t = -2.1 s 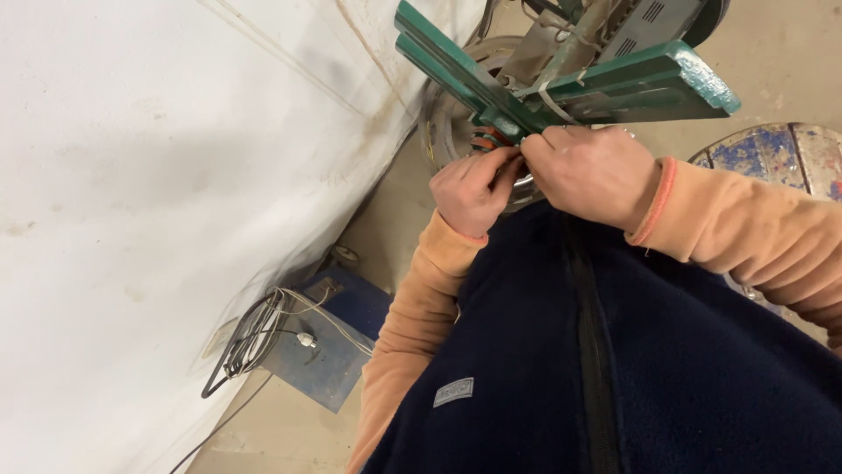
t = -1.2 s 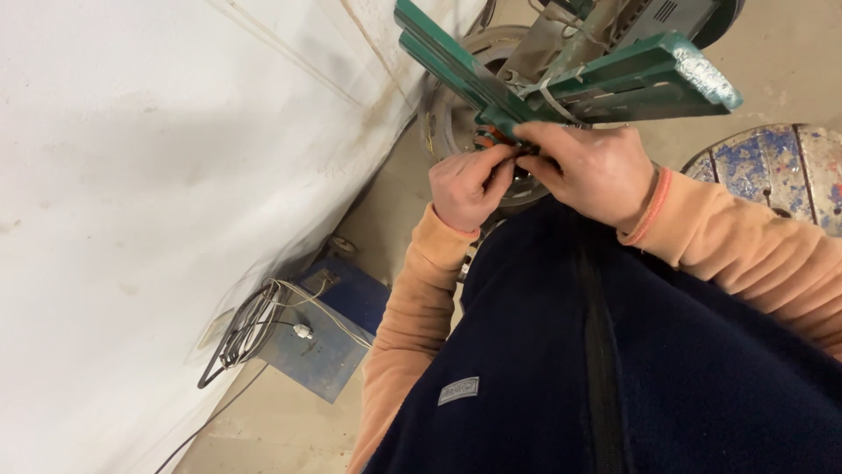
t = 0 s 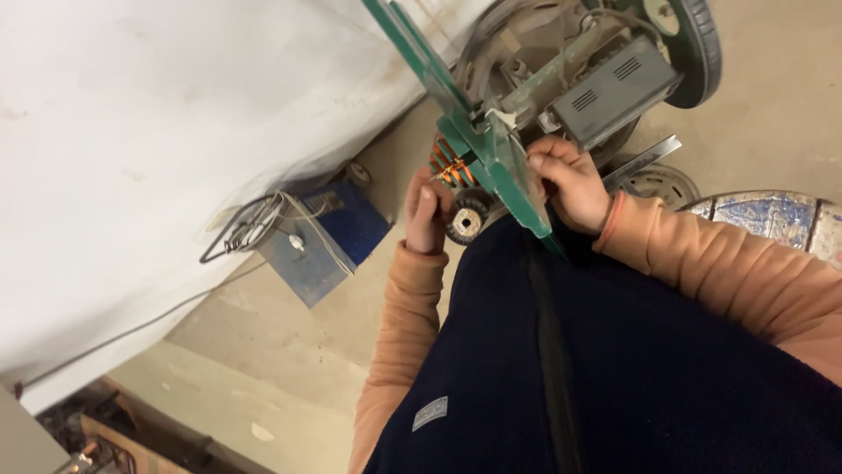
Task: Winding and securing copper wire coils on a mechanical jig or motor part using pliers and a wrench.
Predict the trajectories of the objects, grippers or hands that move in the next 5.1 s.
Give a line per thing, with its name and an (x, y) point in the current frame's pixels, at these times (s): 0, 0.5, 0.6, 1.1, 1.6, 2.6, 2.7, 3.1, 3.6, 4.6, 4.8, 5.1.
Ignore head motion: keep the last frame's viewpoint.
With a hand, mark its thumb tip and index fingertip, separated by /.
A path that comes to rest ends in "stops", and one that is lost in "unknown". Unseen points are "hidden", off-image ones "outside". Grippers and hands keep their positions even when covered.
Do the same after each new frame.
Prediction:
green metal winding jig: (482, 142) (494, 151) (497, 149) (507, 145) (489, 143) (489, 141) stops
copper wire coils: (451, 165) (458, 173) (458, 171) (453, 163) (422, 168) (423, 171) (423, 169) (423, 165) (436, 161) stops
left hand: (429, 188)/(436, 169) (453, 197)/(464, 170) (441, 202)/(444, 181) (411, 246)/(410, 249) (338, 260)/(335, 250) (374, 265)/(374, 255) (384, 263)/(384, 255) (373, 153)/(374, 146) (372, 197)/(370, 194) (375, 190)/(382, 184) (405, 228)/(417, 225) (427, 245)/(437, 242)
right hand: (534, 164)/(526, 163) (536, 157)/(530, 164) (542, 163)/(535, 165) (535, 195)/(511, 193) (517, 196)/(498, 197) (517, 199)/(504, 196) (518, 199)/(505, 196) (522, 197)/(509, 193) (520, 199)/(505, 196) (517, 201)/(501, 200) stops

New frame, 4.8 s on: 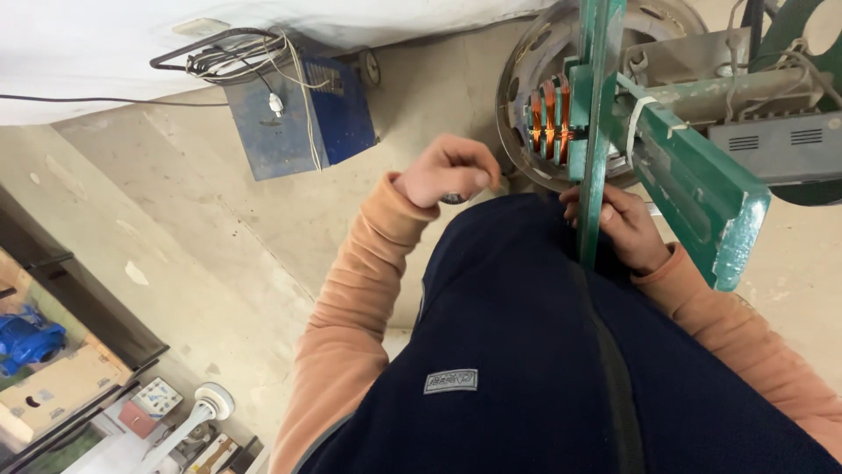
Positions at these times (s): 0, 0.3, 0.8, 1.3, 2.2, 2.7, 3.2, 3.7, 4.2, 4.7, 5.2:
green metal winding jig: (610, 125) (605, 126) (608, 119) (610, 125) (612, 125) (606, 127) (618, 128) (596, 133) (641, 140) (625, 157) (653, 180)
copper wire coils: (550, 124) (548, 122) (552, 117) (563, 117) (586, 119) (603, 125) (604, 128) (616, 134) (646, 160) (677, 186) (709, 213)
silver wrench: hidden hidden hidden hidden hidden hidden hidden hidden (701, 331) (669, 339) (684, 187)
left hand: (477, 176)/(488, 179) (487, 205)/(495, 207) (499, 99)/(510, 89) (494, 147)/(487, 147) (491, 116)/(553, 123) (535, 163)/(554, 143) (548, 153)/(535, 136) (542, 189)/(546, 149) (617, 264)/(636, 232) (617, 267)/(623, 235) (657, 276)/(663, 253)
right hand: (598, 210)/(568, 195) (597, 209)/(567, 196) (604, 205)/(569, 196) (600, 207)/(572, 195) (606, 207)/(575, 194) (608, 208)/(579, 194) (615, 208)/(581, 199) (643, 227)/(638, 207) (692, 322)/(704, 321) (656, 356)/(686, 358) (659, 204)/(664, 204)

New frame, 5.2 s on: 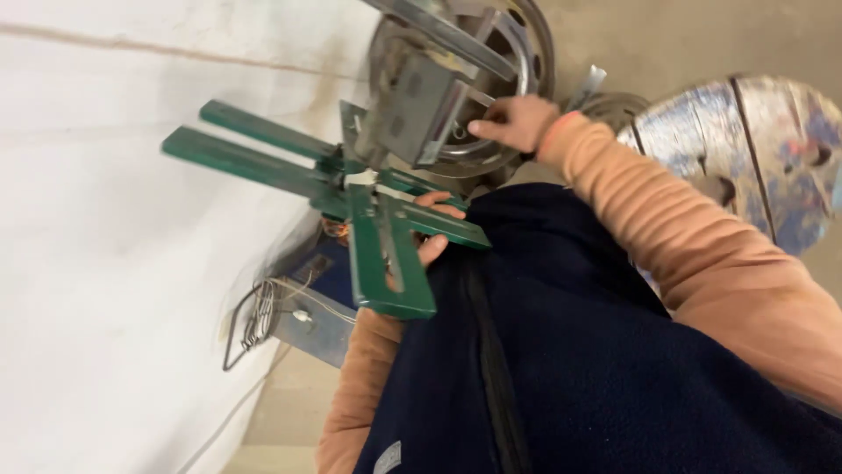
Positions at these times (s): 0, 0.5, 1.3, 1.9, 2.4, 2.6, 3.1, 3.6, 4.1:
green metal winding jig: (358, 200) (357, 176) (360, 166) (355, 160) (360, 159) (356, 157) (353, 150) (346, 161) (349, 166)
copper wire coils: (335, 230) (311, 216) (292, 183) (302, 199) (297, 209) stops
silver wrench: (484, 100) (456, 147) (440, 164) (440, 176) (435, 178) (434, 175) (406, 136) (415, 165) (419, 187)
left hand: (443, 239)/(448, 208) (436, 223)/(413, 194) (428, 194)/(406, 177) (407, 172)/(386, 150) (412, 173)/(384, 156) (414, 174)/(384, 158) (410, 176)/(407, 171) (407, 178)/(386, 160) (397, 186)/(378, 164)
right hand: (481, 131)/(496, 118) (486, 165)/(501, 177) (464, 156)/(480, 183) (455, 168)/(470, 195) (442, 187)/(459, 199) (442, 187)/(456, 192) (402, 132)/(394, 124) (422, 175)/(424, 173) (429, 194)/(425, 199)

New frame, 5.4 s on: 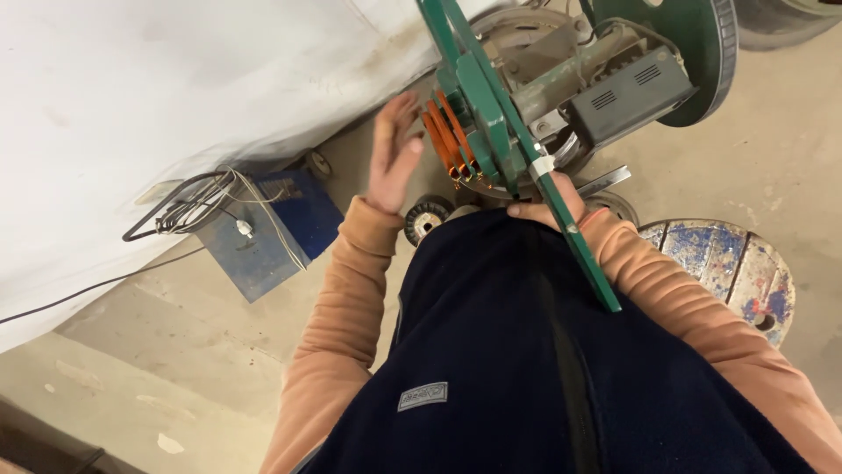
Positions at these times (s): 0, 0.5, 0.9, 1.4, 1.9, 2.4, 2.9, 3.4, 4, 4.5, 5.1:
green metal winding jig: (503, 129) (481, 140) (469, 137) (472, 136) (468, 138) (456, 125) (453, 121) (459, 121) (463, 121) stops
copper wire coils: (447, 138) (419, 145) (410, 149) (401, 147) (403, 151) (358, 149) (344, 151) (350, 151) (358, 149) stops
silver wrench: hidden hidden hidden hidden (501, 199) (411, 266) (381, 245) (391, 241) (396, 242) (392, 244) (411, 266)
left hand: (419, 145)/(405, 101) (400, 133)/(412, 103) (387, 133)/(420, 120) (387, 138)/(418, 122) (397, 152)/(419, 126) (406, 168)/(415, 121) (437, 181)/(405, 115) (419, 181)/(418, 118) (411, 162)/(426, 118) stops
right hand: (514, 208)/(512, 173) (495, 236)/(501, 190) (484, 243)/(495, 210) (493, 242)/(500, 211) (490, 246)/(505, 205) (401, 236)/(418, 223) (378, 215)/(398, 205) (388, 210)/(408, 200) (398, 212)/(414, 203) (399, 214)/(414, 206) (414, 239)/(423, 223)

